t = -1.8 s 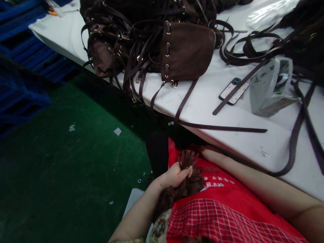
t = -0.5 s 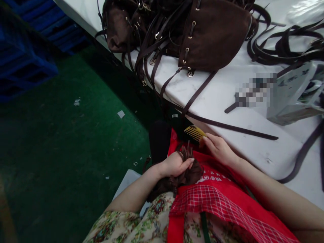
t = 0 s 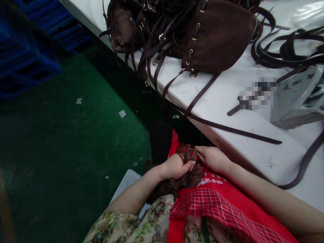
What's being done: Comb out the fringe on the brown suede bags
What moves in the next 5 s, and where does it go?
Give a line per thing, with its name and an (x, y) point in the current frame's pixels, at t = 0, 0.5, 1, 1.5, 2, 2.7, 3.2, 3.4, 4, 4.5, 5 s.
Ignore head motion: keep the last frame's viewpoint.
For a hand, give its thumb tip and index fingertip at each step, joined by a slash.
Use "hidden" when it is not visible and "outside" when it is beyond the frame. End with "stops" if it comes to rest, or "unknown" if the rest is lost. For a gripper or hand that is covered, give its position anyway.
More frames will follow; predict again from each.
yellow wide-tooth comb: (191, 151) (198, 135) (188, 152) (190, 152) (185, 158) (198, 140) (189, 158) (193, 152) (190, 136) (185, 151) (191, 140)
brown suede fringed bag: (184, 177) (186, 179) (184, 178) (182, 179) (181, 180) (169, 173) (172, 176) (172, 175) (177, 177) (172, 175) (171, 175)
left hand: (194, 162)/(191, 171) (195, 164)/(195, 168) (195, 166)/(198, 166) (193, 165)/(197, 162) (192, 166)/(192, 165) (175, 146)/(175, 153) (169, 145)/(167, 152) (180, 152)/(180, 152) (196, 162)/(198, 167) (188, 160)/(191, 164) (188, 153)/(187, 164)
right hand: (195, 153)/(198, 156) (205, 142)/(205, 149) (195, 155)/(199, 158) (199, 154)/(203, 159) (196, 161)/(199, 162) (196, 156)/(194, 146) (202, 177)/(189, 168) (201, 170)/(198, 165) (191, 147)/(191, 145) (193, 157)/(193, 159) (197, 142)/(198, 147)

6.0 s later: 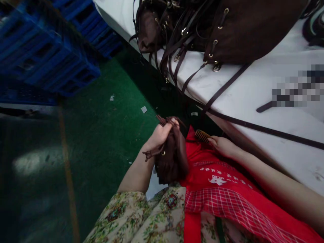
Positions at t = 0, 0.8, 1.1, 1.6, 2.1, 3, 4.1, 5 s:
yellow wide-tooth comb: (204, 136) (185, 131) (187, 142) (212, 133) (210, 119) (197, 134) (201, 147) (195, 141)
brown suede fringed bag: (171, 154) (182, 150) (180, 147) (184, 154) (189, 157) (182, 158) (190, 164) (191, 169)
left hand: (174, 121)/(176, 129) (157, 137)/(163, 136) (143, 131)/(144, 140) (201, 134)/(192, 141) (198, 146)/(203, 146) (196, 123)/(194, 121) (203, 157)/(208, 152) (213, 156)/(217, 155)
right hand: (209, 139)/(211, 144) (187, 146)/(184, 137) (194, 151)/(191, 150) (207, 153)/(209, 151) (205, 131)/(206, 133) (188, 141)/(191, 137) (211, 152)/(209, 153) (206, 148)/(205, 146)

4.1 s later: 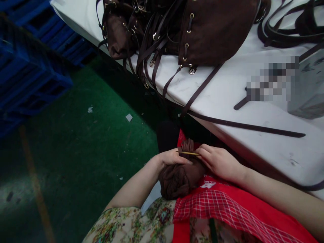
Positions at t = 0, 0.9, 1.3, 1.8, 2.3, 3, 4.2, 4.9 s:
yellow wide-tooth comb: (189, 154) (183, 147) (184, 145) (182, 146) (192, 124) (190, 150) stops
left hand: (192, 165)/(197, 158) (202, 162)/(206, 159) (204, 164)/(208, 162) (205, 167)/(210, 160) (198, 157)/(199, 163) (201, 160)/(204, 161) (200, 161)/(206, 158) (200, 162)/(202, 161)
right hand: (199, 158)/(198, 159) (195, 152)/(194, 150) (193, 151)/(193, 150) (195, 147)/(197, 150) (196, 130)/(198, 137) (199, 154)/(201, 155) (202, 154)/(208, 159) (202, 157)/(203, 157)

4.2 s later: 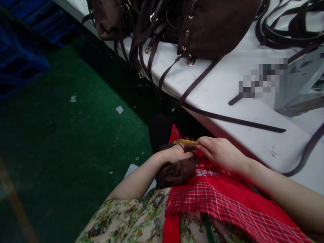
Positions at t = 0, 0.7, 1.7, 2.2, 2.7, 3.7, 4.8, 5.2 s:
yellow wide-tooth comb: (187, 143) (185, 145) (178, 150) (178, 151) (188, 130) (177, 149) (175, 145) (185, 118)
brown suede fringed bag: (176, 170) (176, 170) (165, 167) (159, 165) (167, 170) (172, 172) (166, 170) (171, 169)
left hand: (194, 154)/(200, 151) (194, 154)/(196, 154) (166, 135)/(168, 141) (172, 133)/(168, 139) (184, 162)/(186, 156) (187, 155)/(189, 155) (160, 137)/(170, 134) (161, 137)/(175, 135)
right hand: (197, 147)/(202, 151) (196, 150)/(197, 150) (184, 160)/(183, 153) (183, 163)/(181, 158) (192, 148)/(192, 147) (191, 153)/(188, 150) (187, 152)/(182, 150) (191, 130)/(189, 130)

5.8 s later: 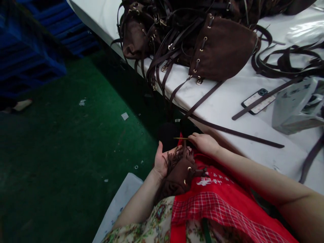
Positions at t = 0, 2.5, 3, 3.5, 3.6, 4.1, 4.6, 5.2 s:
yellow wide-tooth comb: (182, 138) hidden (289, 140) (248, 134) (239, 135) (203, 133) (183, 171) (211, 135)
brown suede fringed bag: (223, 49) (241, 46) (206, 75) (131, 137) (149, 147) (179, 154) (172, 166) (191, 162)
left hand: (162, 141)/(185, 145) (222, 47)/(206, 48) unknown

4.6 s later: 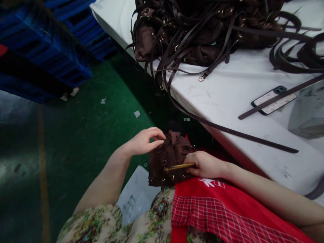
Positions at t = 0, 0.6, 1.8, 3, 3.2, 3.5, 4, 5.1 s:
yellow wide-tooth comb: (181, 166) (211, 134) (206, 126) (201, 146) (208, 134) (202, 156) (203, 139) (203, 154)
brown suede fringed bag: (170, 159) (188, 158) (196, 158) (197, 164) (197, 165) (195, 168) (202, 166) (195, 167)
left hand: (165, 149)/(168, 147) (200, 141)/(197, 143) (214, 158)/(217, 161) unknown
right hand: (190, 171)/(187, 172) (206, 148)/(203, 145) (211, 133)/(211, 130) (208, 152)/(208, 154) (215, 144)/(213, 147) (213, 161)/(209, 159) (210, 144)/(211, 148) (221, 162)/(208, 151)

